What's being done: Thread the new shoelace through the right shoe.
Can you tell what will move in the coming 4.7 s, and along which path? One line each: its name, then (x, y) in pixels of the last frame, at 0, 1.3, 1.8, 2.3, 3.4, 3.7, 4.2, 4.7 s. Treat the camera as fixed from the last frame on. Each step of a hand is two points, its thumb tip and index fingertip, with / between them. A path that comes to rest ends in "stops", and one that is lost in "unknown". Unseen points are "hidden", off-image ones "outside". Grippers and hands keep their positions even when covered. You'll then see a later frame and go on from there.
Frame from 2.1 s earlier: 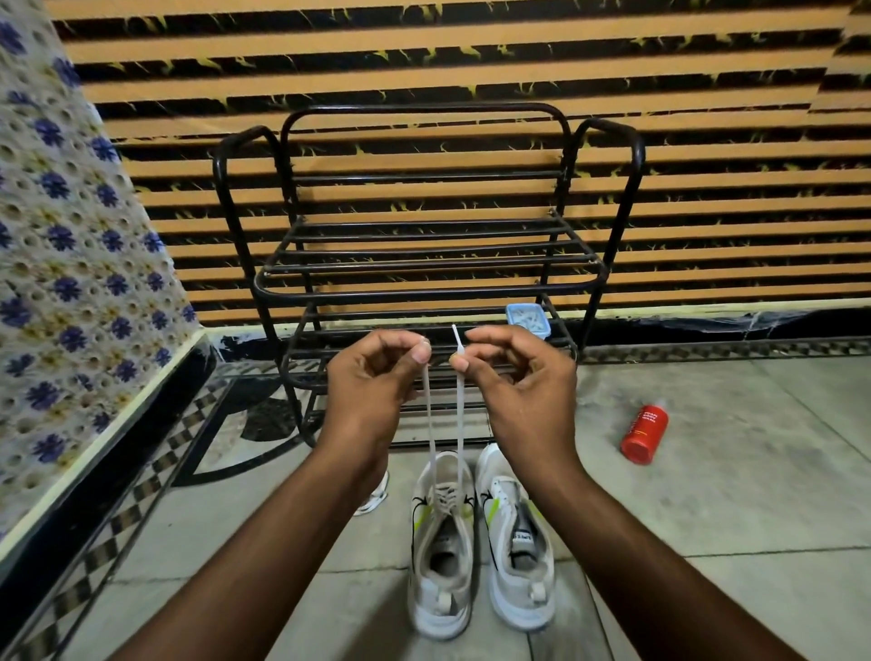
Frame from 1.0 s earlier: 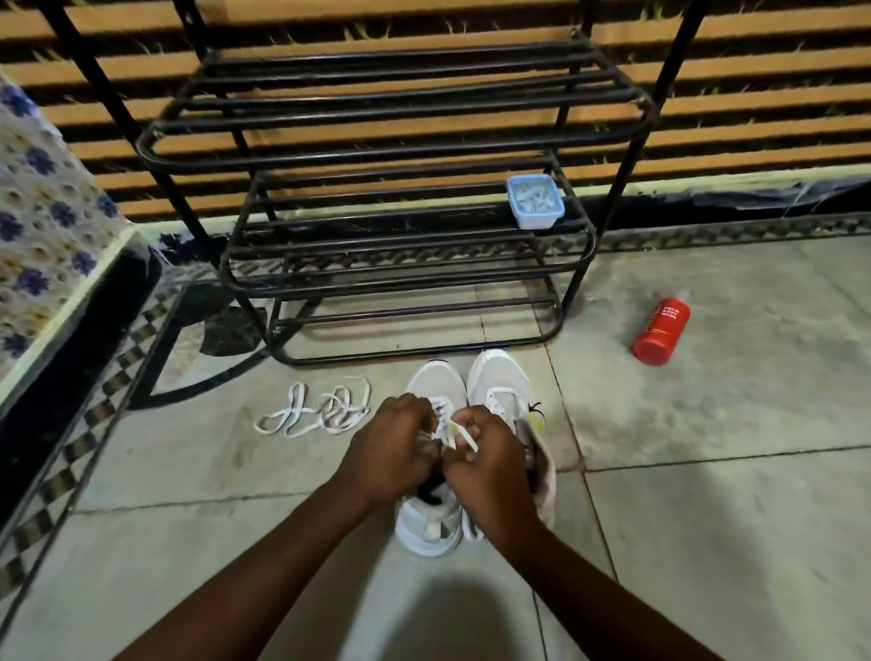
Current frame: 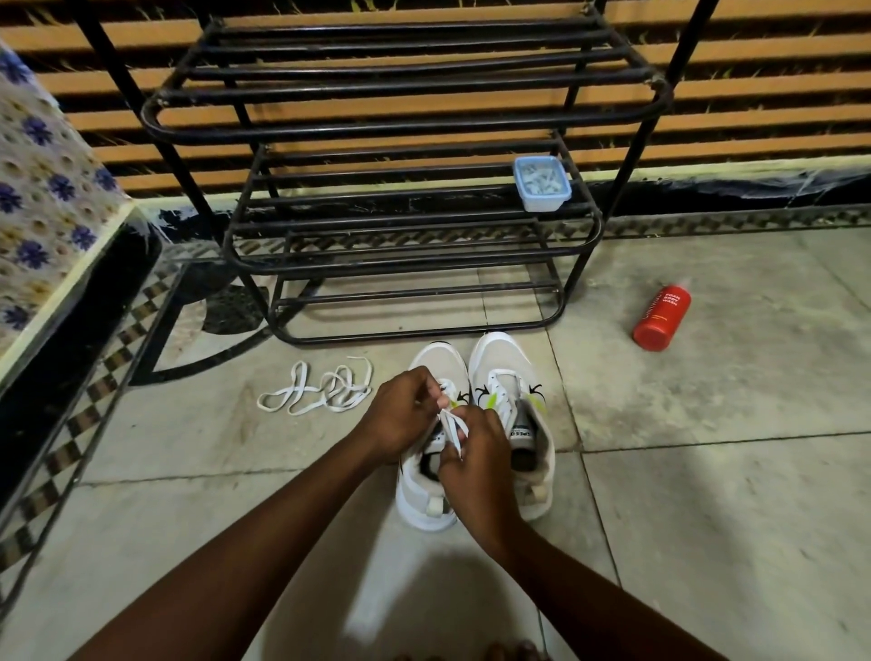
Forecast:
white shoelace: (452, 421) (443, 417) (439, 412) (436, 409) (433, 312) stops
left hand: (443, 397)/(438, 400) (412, 417)/(413, 420) (410, 395)/(414, 400) (379, 345)/(387, 362) (395, 175)/(398, 168) (392, 170)/(392, 167) (411, 168)/(408, 169) (411, 167)/(408, 168)
right hand: (455, 451)/(448, 414) (460, 454)/(454, 412) (458, 458)/(449, 423) (466, 379)/(448, 375) (451, 195)/(454, 186) (437, 195)/(438, 186) stops

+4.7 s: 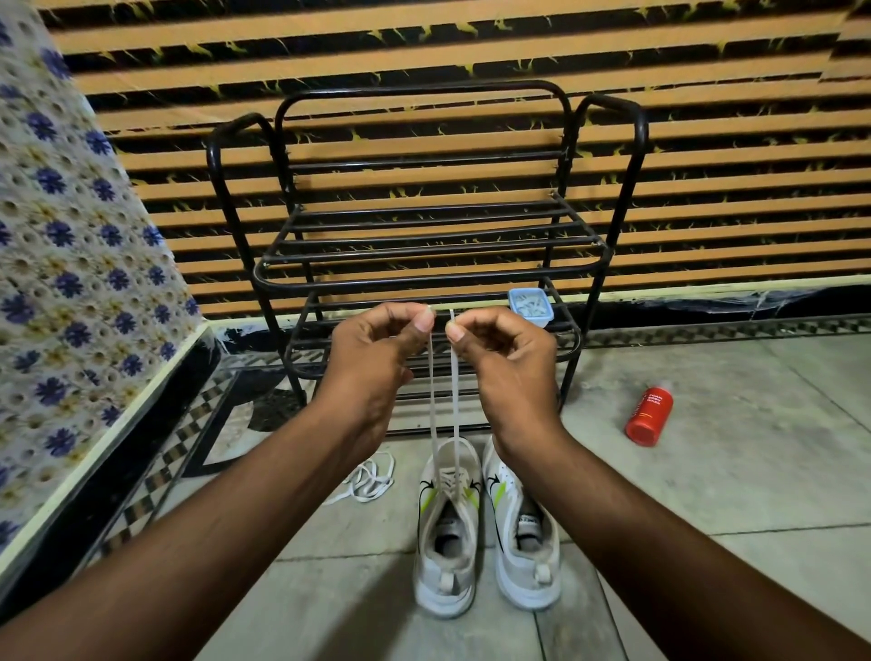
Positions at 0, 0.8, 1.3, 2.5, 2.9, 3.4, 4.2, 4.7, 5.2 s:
white shoelace: (446, 402) (446, 403) (446, 402) (463, 437) (452, 491) (449, 485) (397, 471) (439, 494) (464, 471)
left hand: (435, 314)/(433, 315) (435, 312)/(435, 313) (435, 313)/(435, 313) (413, 360)/(419, 362) (412, 518)/(417, 509) (431, 482)/(434, 485) (381, 465)/(386, 473) (422, 439)/(418, 452) (460, 467)/(455, 474)
right hand: (451, 330)/(453, 323) (448, 325)/(450, 319) (448, 324)/(449, 319) (470, 356)/(468, 359) (453, 468)/(469, 468) (464, 490)/(462, 484) (395, 507)/(423, 509) (461, 482)/(452, 481) (483, 449)/(474, 449)

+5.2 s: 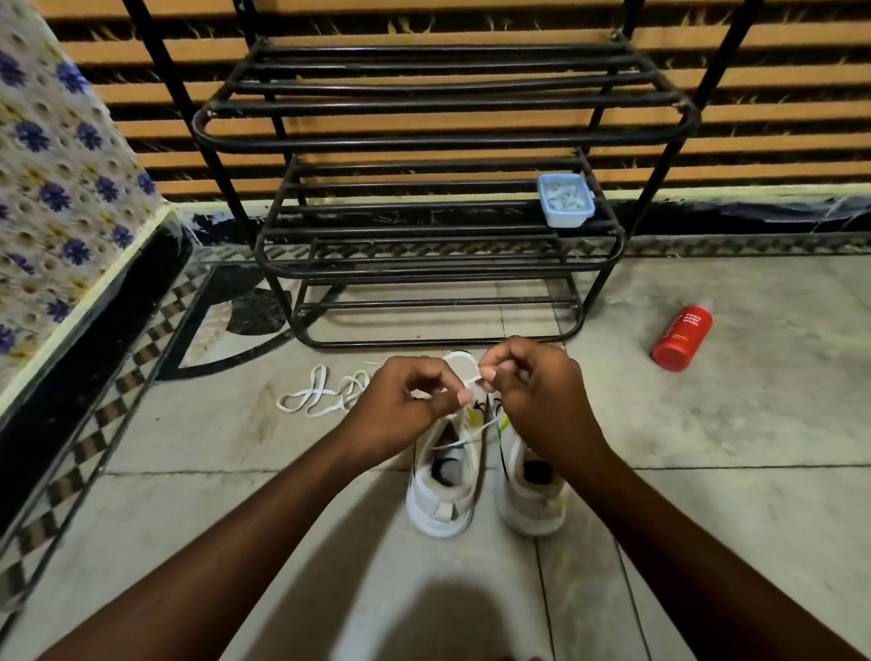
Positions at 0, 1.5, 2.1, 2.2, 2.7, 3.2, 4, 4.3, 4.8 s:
white shoelace: (472, 398) (456, 385) (454, 406) (453, 413) (445, 423) (445, 425) (458, 408) (456, 397) (447, 403)
left hand: (467, 393)/(462, 400) (440, 352)/(454, 365) (401, 385)/(394, 389) (378, 387)/(374, 394) (347, 422)/(352, 426) (349, 423)/(350, 432) (430, 381)/(437, 394) (440, 399)/(447, 386) (445, 406)/(442, 370)
right hand: (497, 373)/(486, 373) (472, 385)/(478, 386) (503, 406)/(516, 423) (522, 413)/(533, 426) (539, 438)/(546, 445) (542, 439)/(545, 440) (498, 379)/(489, 402) (477, 380)/(465, 373) (466, 394)/(452, 391)

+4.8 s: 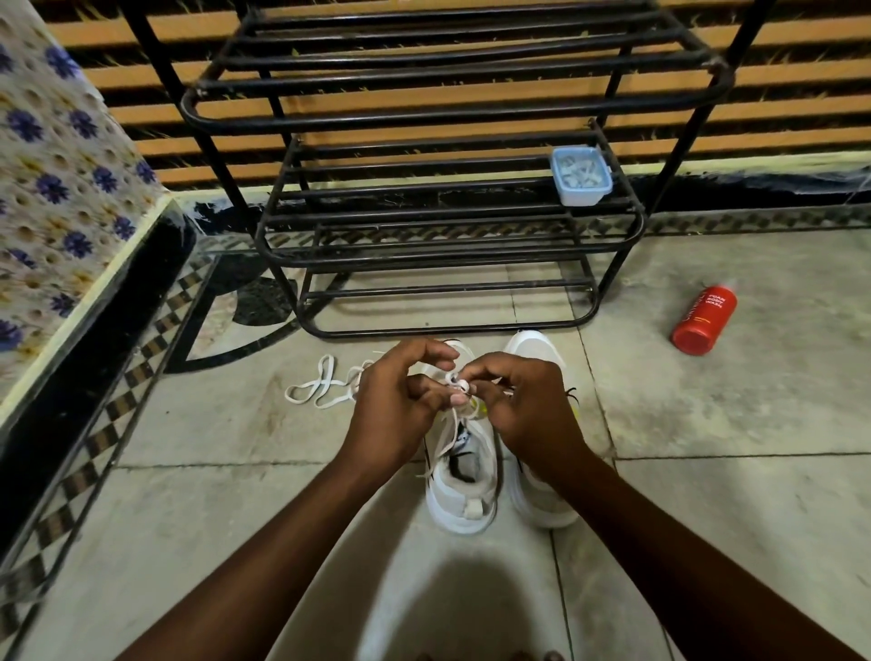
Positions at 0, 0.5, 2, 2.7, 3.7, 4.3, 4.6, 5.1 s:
white shoelace: (457, 395) (460, 393) (469, 374) (464, 381) (454, 412) stops
left hand: (456, 398)/(452, 361) (436, 372)/(436, 369) (466, 379)/(456, 385) (447, 383)/(456, 361) (382, 422)/(389, 417) (371, 418)/(379, 421) (371, 414)/(380, 411) (368, 413)/(371, 414)
right hand: (477, 386)/(463, 383) (488, 369)/(491, 374) (496, 362)/(477, 357) (474, 376)/(472, 367) (538, 417)/(529, 416) (554, 418)/(543, 415) stops

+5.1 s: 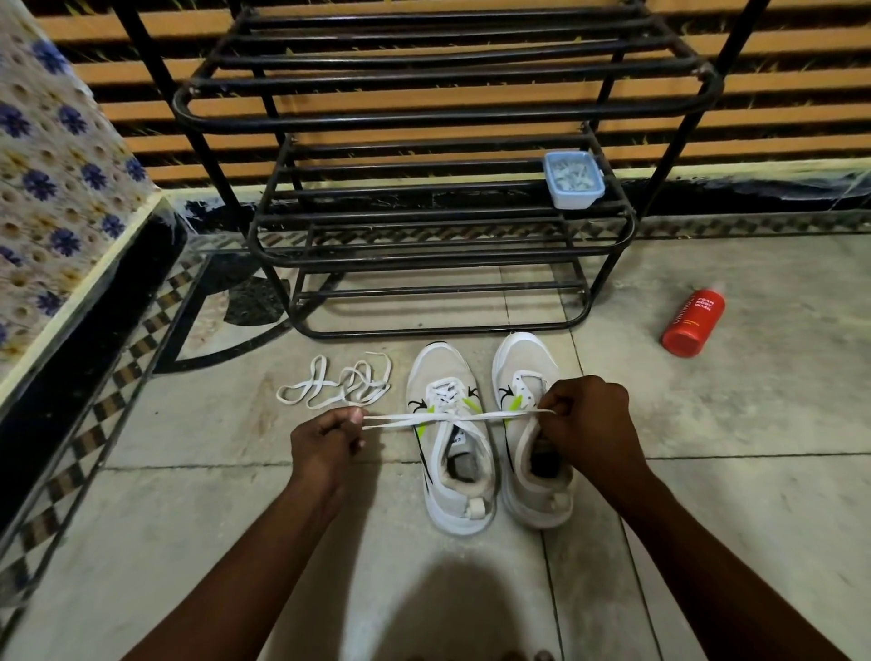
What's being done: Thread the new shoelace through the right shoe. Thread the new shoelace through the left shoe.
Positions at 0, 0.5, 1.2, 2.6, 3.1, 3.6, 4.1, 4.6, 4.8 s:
white shoelace: (335, 383) (335, 383) (335, 383) (334, 372) (358, 449) (369, 431) (367, 406) (375, 417) (359, 396)
left hand: (361, 413)/(364, 415) (390, 433)/(387, 426) (413, 429)/(405, 419) (311, 326)/(301, 318) (333, 416)/(340, 400) (371, 426)/(376, 420) (373, 408)/(369, 374) (384, 432)/(383, 389) (354, 401)/(363, 419)
right hand: (547, 422)/(541, 418) (528, 430)/(520, 416) (449, 436)/(461, 405) (377, 371)/(381, 376) (354, 371)/(355, 382) (370, 363)/(367, 369) (365, 350)/(361, 359) (388, 356)/(381, 364) (413, 346)/(407, 354)

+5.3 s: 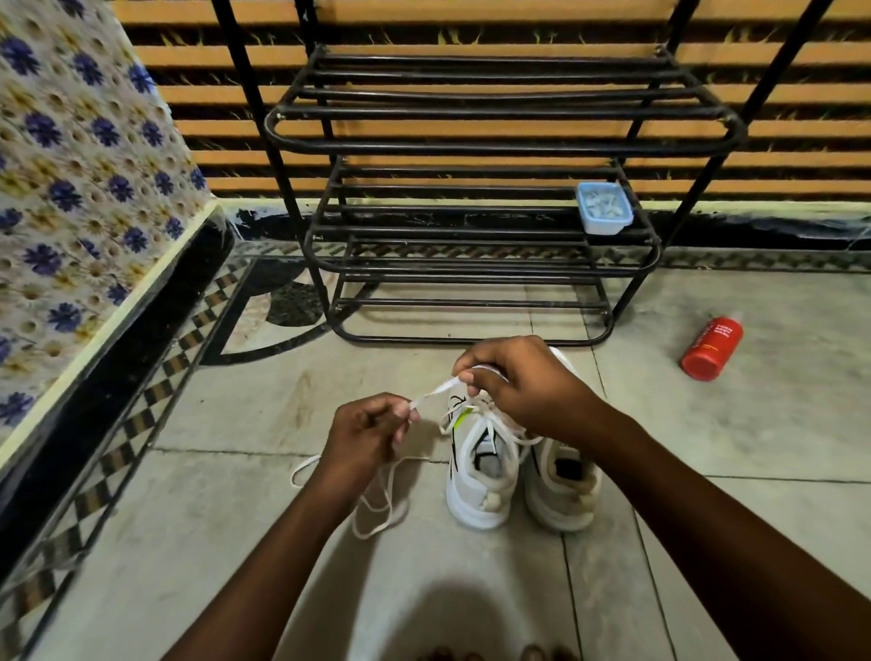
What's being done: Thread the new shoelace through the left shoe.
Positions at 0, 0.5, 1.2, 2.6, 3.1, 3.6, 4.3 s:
white shoelace: (399, 443) (411, 464) (503, 528) (514, 539) (478, 530) (469, 536) (468, 537)
white sneaker with neon accents: (561, 457) (561, 457) (577, 450) (559, 446) stops
left hand: (405, 408)/(415, 422) (405, 480)/(395, 471) (559, 466)/(547, 477) (580, 404)/(588, 412) (550, 387)/(549, 385) (547, 393)/(560, 396) (552, 391)/(562, 398)
right hand: (467, 370)/(458, 379) (492, 410)/(473, 408) (573, 393)/(561, 396) (606, 395)/(604, 380) (572, 418)/(580, 384) (575, 411)/(576, 401) (588, 415)/(582, 399)

